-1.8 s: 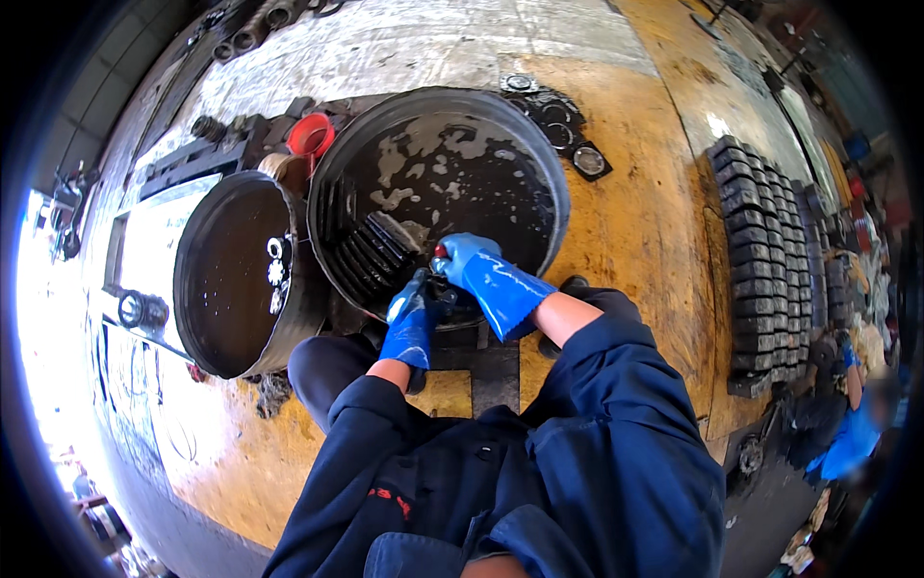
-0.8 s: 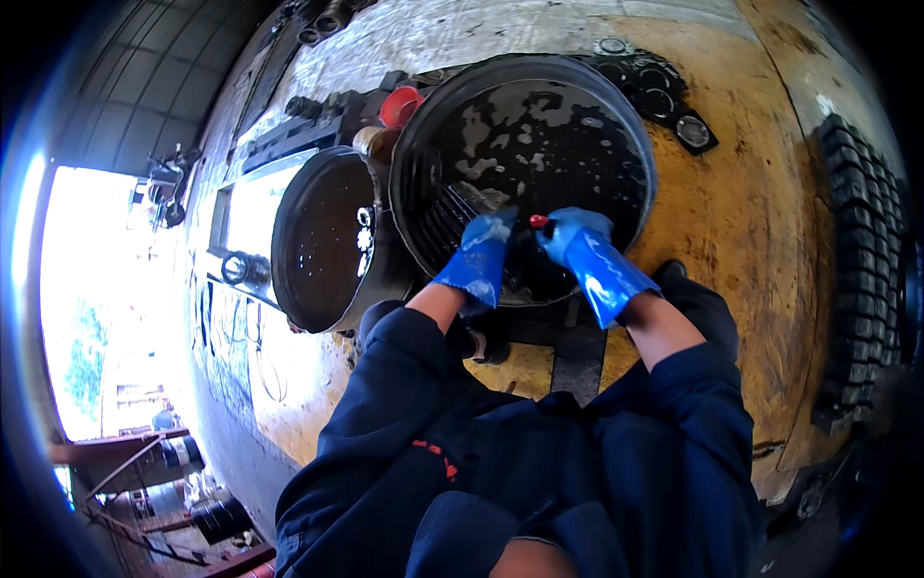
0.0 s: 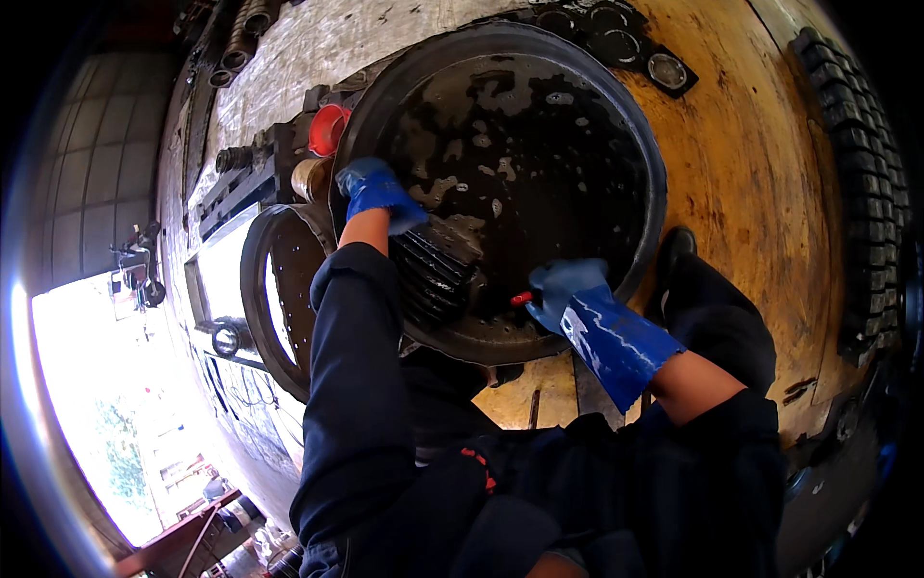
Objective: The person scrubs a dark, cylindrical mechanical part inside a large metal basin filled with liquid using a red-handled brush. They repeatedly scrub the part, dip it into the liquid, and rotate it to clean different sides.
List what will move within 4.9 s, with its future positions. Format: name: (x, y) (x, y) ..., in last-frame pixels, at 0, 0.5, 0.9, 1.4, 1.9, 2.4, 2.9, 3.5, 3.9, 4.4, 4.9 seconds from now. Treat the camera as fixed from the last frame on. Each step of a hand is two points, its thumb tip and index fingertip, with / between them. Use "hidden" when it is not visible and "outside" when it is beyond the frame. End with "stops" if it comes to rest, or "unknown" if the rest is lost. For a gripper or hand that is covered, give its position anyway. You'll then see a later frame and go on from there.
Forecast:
red-handled brush: (531, 302) (517, 300) (515, 295) (535, 272) (517, 194) (512, 211) (534, 213) (537, 258) (539, 225) (547, 262) (574, 224)
dark square metal plate with round boss: hidden hidden (394, 209) (380, 201) (465, 252) (474, 269) (498, 274) (495, 284) (501, 279) (508, 285) (506, 253)
left hand: (389, 192)/(372, 177) (401, 188)/(391, 171) (412, 193)/(402, 179) (376, 148)/(374, 138) (420, 239)/(433, 236) (451, 282)/(460, 277) (487, 295)/(495, 284) (472, 282)/(481, 267) (471, 280)/(478, 264) (486, 268)/(497, 264) (473, 278)/(479, 251)
right hand: (536, 300)/(542, 294) (532, 302)/(534, 295) (541, 301)/(535, 295) (560, 278)/(562, 270) (510, 194)/(499, 191) (497, 217)/(506, 211) (523, 209)/(528, 216) (520, 276)/(535, 272) (524, 232)/(536, 240) (537, 280)/(554, 274) (553, 235)/(564, 236)

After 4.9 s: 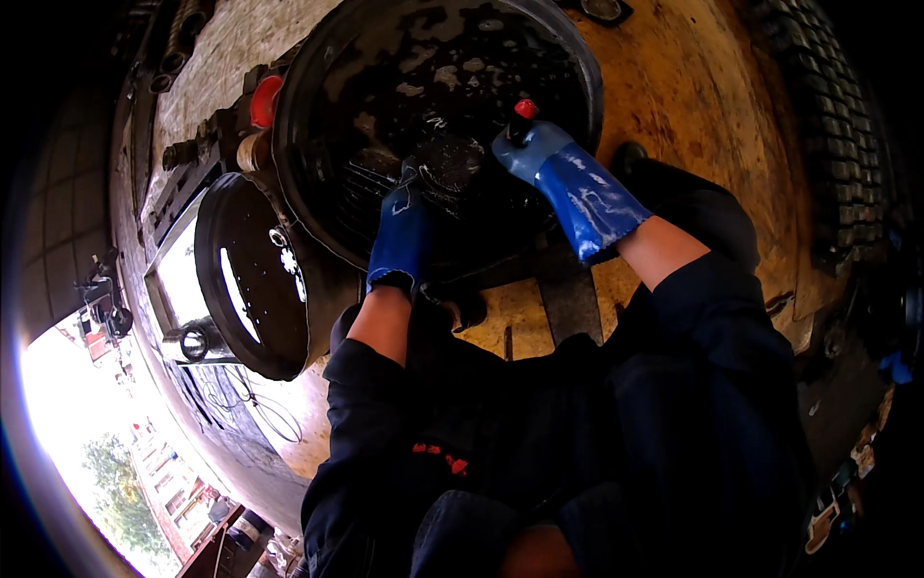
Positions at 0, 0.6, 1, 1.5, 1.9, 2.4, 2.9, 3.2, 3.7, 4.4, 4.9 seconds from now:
red-handled brush: (517, 133) (503, 112) (508, 112) (472, 126) (513, 108) (525, 84) (506, 136) (504, 139) (492, 157) (503, 128) (497, 134)
dark square metal plate with round boss: (450, 168) (444, 175) (451, 178) (432, 181) (421, 168) (471, 173) (480, 192) (455, 192) (447, 198) (462, 176) (466, 179)
left hand: (420, 197)/(423, 171) (407, 201)/(415, 175) (416, 198)/(426, 172) (399, 209)/(402, 180) (380, 203)/(383, 178) (462, 175)/(461, 165) (487, 186)/(486, 169) (457, 185)/(433, 161) (457, 208)/(450, 189) (459, 203)/(452, 185) (444, 218)/(444, 191)
right hand: (496, 143)/(509, 148) (473, 121)/(485, 120) (486, 120)/(500, 122) (444, 151)/(452, 143) (489, 115)/(499, 122) (504, 83)/(514, 93) (485, 147)/(490, 148) (496, 173)/(495, 168) (481, 178)/(489, 178) (482, 125)/(493, 138) (484, 128)/(488, 141)

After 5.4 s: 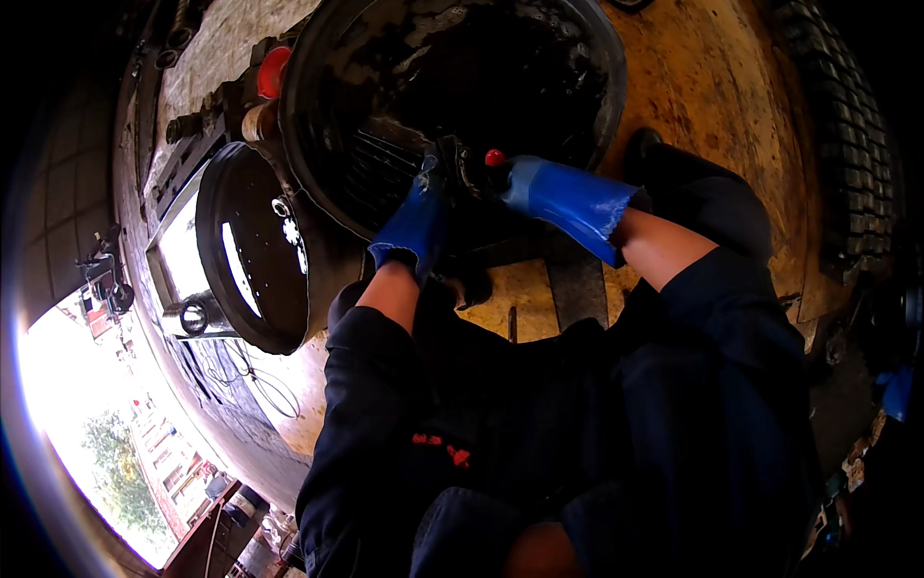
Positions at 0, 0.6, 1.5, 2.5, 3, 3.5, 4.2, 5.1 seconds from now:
red-handled brush: (492, 171) (496, 136) (511, 141) (507, 127) (513, 113) (501, 101) (487, 141) (514, 115)
dark square metal plate with round boss: (462, 169) (463, 168) (480, 157) (445, 149) (450, 144) (441, 139) (449, 137) (444, 132)
left hand: (448, 186)/(445, 166) (445, 188)/(438, 160) (477, 172)/(483, 150) (411, 150)/(415, 138) (408, 132)/(418, 139) (408, 150)/(409, 137) (413, 126)/(424, 131) (408, 127)/(414, 132)
right hand: (485, 194)/(500, 186) (475, 143)/(500, 150) (506, 156)/(523, 154) (489, 137)/(485, 118) (490, 125)/(496, 115) (488, 98)/(492, 100) (489, 141)/(492, 124) (498, 130)/(502, 121)

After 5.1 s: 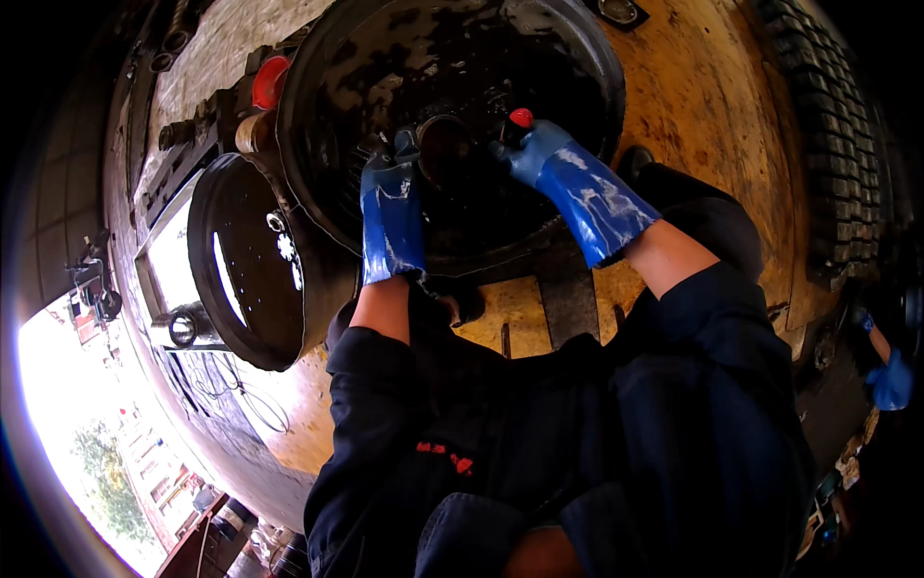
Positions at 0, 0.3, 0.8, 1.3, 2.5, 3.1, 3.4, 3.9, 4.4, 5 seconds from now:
red-handled brush: (511, 136) (523, 128) (514, 125) (502, 97) (477, 91) (497, 113) stops
dark square metal plate with round boss: (445, 153) (439, 155) (445, 159) (455, 160) (460, 161) (440, 159) (459, 169) (521, 144) (516, 181) (514, 180)
left hand: (410, 148)/(414, 152) (404, 145)/(405, 149) (407, 150)/(412, 155) (417, 159)/(423, 156) (420, 162)/(421, 156) (404, 154)/(408, 152) (413, 146)/(424, 148) (448, 180)/(457, 191) (478, 208)/(468, 198) (469, 207)/(457, 200)
right hand: (496, 150)/(499, 141) (504, 142)/(526, 136) (500, 129)/(512, 124) (493, 103)/(499, 96) (469, 102)/(477, 100) (503, 165)/(492, 131) (490, 194)/(486, 177) (527, 141)/(553, 133) (510, 190)/(537, 161) (515, 191)/(536, 191)

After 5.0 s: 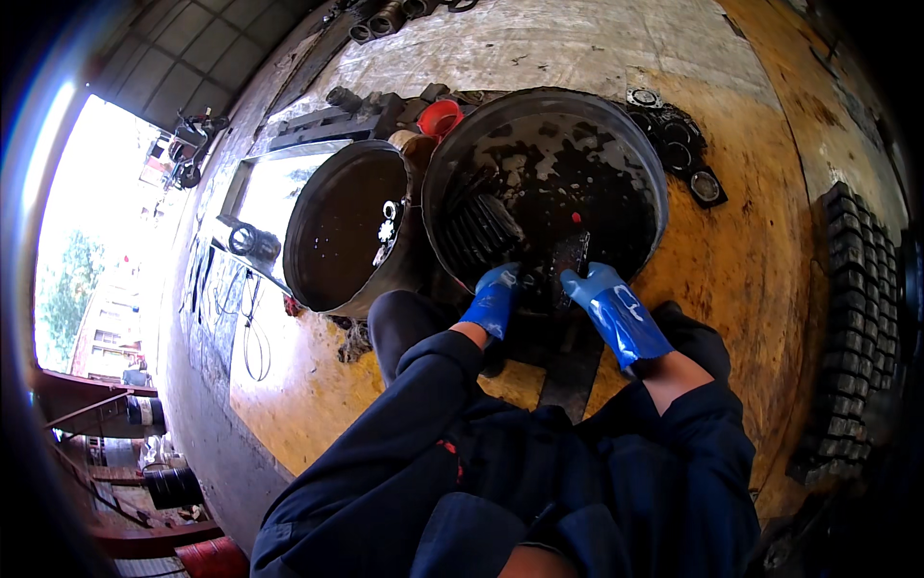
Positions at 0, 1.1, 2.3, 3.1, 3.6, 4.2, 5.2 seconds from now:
red-handled brush: (576, 220) (576, 220) (576, 220) (576, 220) (576, 220) (578, 230) (567, 242)
dark square metal plate with round boss: (570, 266) (595, 261) (547, 256) (619, 196) (680, 127) (712, 116) (712, 116)
left hand: (531, 278)/(525, 270) (543, 290)/(547, 280) (526, 282)/(520, 279) (526, 280)/(519, 279) (536, 282)/(529, 273) (538, 283)/(531, 280) (486, 166)/(468, 165)
right hand: (568, 271)/(581, 283) (573, 270)/(588, 278) (553, 273)/(561, 285) (628, 174)/(645, 186) (620, 160)/(631, 168) (571, 240)/(581, 241) (559, 250)/(568, 251)

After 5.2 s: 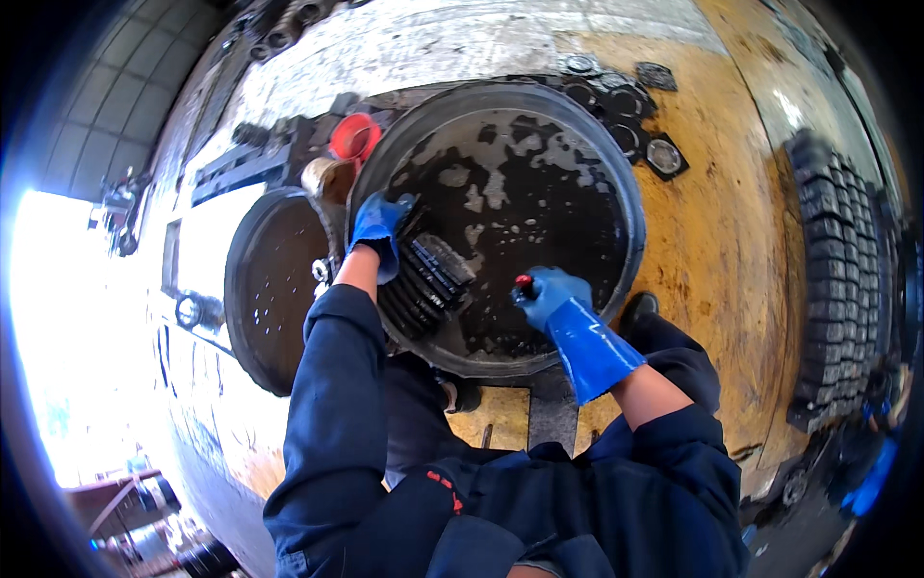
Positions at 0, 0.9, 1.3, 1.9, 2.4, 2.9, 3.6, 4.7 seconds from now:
red-handled brush: (525, 289) (495, 290) (499, 289) (506, 292) (521, 305) (539, 247) (513, 244) (535, 281)
dark square metal plate with round boss: (410, 221) (401, 222) (397, 222) (392, 228) (384, 237) (406, 233) (484, 301) (490, 313)
left hand: (409, 197)/(388, 197) (404, 208)/(393, 213) (395, 218)/(387, 212) (389, 249)/(398, 209) (388, 220)/(371, 201) (364, 223)/(378, 215) (483, 301)/(484, 298) (484, 323)/(486, 311)
right hand: (516, 291)/(526, 286) (492, 299)/(496, 291) (496, 298)/(501, 288) (504, 293)/(513, 290) (519, 310)/(524, 304) (527, 226)/(531, 221) (509, 235)/(512, 235) (514, 285)/(526, 294)

